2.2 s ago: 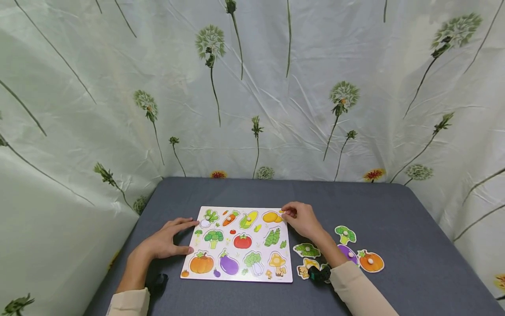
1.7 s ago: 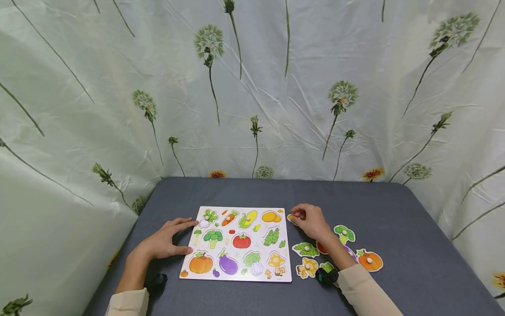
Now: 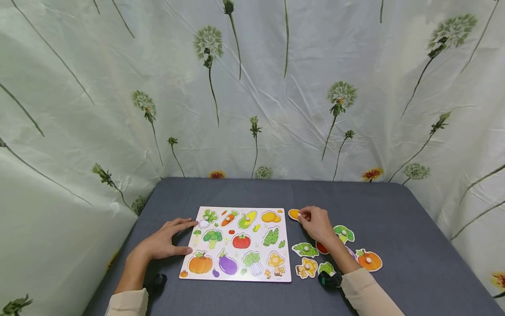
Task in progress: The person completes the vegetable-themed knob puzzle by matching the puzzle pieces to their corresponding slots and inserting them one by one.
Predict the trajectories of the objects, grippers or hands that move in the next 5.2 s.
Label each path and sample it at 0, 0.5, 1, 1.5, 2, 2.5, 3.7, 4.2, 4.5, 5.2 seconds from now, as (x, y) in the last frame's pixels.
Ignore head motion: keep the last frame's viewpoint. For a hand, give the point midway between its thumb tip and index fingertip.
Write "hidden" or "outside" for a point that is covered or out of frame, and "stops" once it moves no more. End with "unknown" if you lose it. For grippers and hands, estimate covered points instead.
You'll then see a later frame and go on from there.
yellow-orange potato puzzle piece: (297, 215) (295, 213) (283, 211) (277, 212) (272, 215) stops
right hand: (297, 217) (294, 213) (282, 212) (275, 213) (270, 215) (268, 217) (268, 219) (278, 216) (293, 217) (336, 230)

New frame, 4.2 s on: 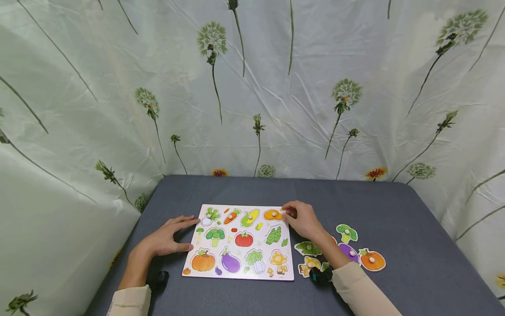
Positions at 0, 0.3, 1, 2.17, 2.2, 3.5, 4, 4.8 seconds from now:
green broccoli puzzle piece: (347, 233) (347, 233) (347, 233) (346, 233) (346, 233) (330, 224) (316, 222) (290, 216)
right hand: (281, 215) (296, 216) (339, 230) (346, 237) (346, 237) (330, 227) (316, 225) (288, 218)

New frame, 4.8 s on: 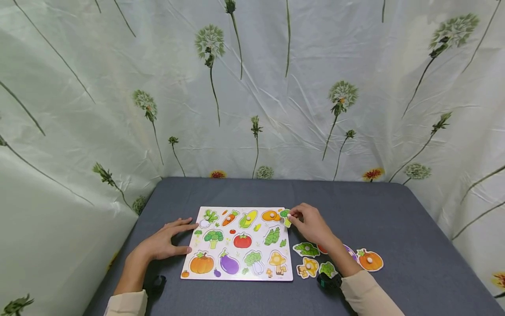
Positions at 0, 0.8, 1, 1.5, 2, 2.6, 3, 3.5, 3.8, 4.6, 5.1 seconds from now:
green broccoli puzzle piece: (288, 217) (258, 218) (252, 220) (239, 225) (227, 231) (216, 236) stops
right hand: (286, 219) (256, 220) (250, 222) (236, 228) (224, 233) (212, 238) (211, 239) (209, 240) (209, 240) (215, 235) (226, 232)

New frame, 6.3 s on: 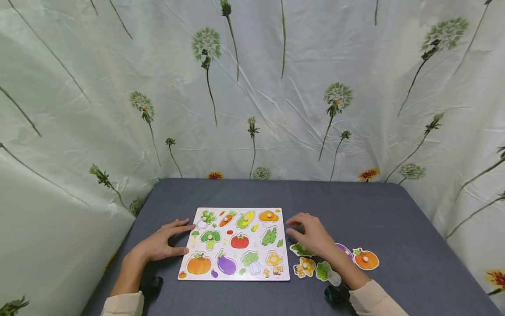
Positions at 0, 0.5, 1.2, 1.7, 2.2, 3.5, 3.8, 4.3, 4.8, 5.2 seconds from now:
red tomato puzzle piece: (322, 244) (322, 244) (321, 245) (321, 244) (318, 235) (278, 228) (269, 228) (255, 230) (245, 235) (239, 239)
right hand: (285, 230) (313, 233) (319, 245) (320, 246) (317, 237) (277, 230) (267, 231) (253, 233) (243, 237) (237, 240)

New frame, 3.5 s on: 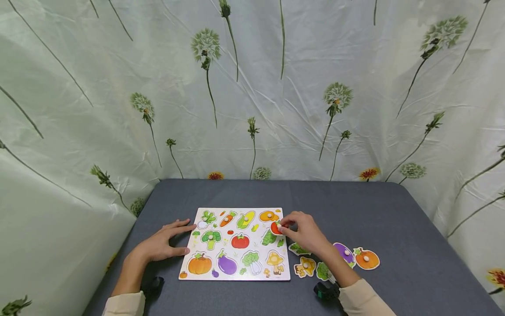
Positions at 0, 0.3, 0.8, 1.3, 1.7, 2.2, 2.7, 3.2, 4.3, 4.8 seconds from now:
red tomato puzzle piece: (279, 227) (269, 228) (256, 230) (245, 235) (240, 238) stops
right hand: (277, 230) (267, 231) (254, 232) (243, 237) (237, 240) (235, 242) (236, 242) (237, 243) (273, 231) (288, 232)

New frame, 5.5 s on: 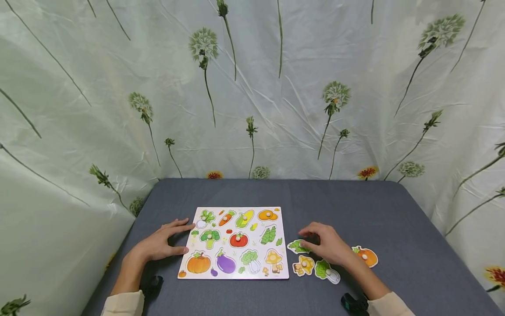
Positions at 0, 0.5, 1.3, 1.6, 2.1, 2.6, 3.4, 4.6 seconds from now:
green pea pod puzzle piece: (300, 247) (300, 247) (302, 242) (303, 238) (303, 229) (295, 229) (282, 232) (267, 235)
right hand: (298, 242) (297, 246) (300, 245) (302, 241) (303, 233) (294, 233) (281, 235) (267, 238)

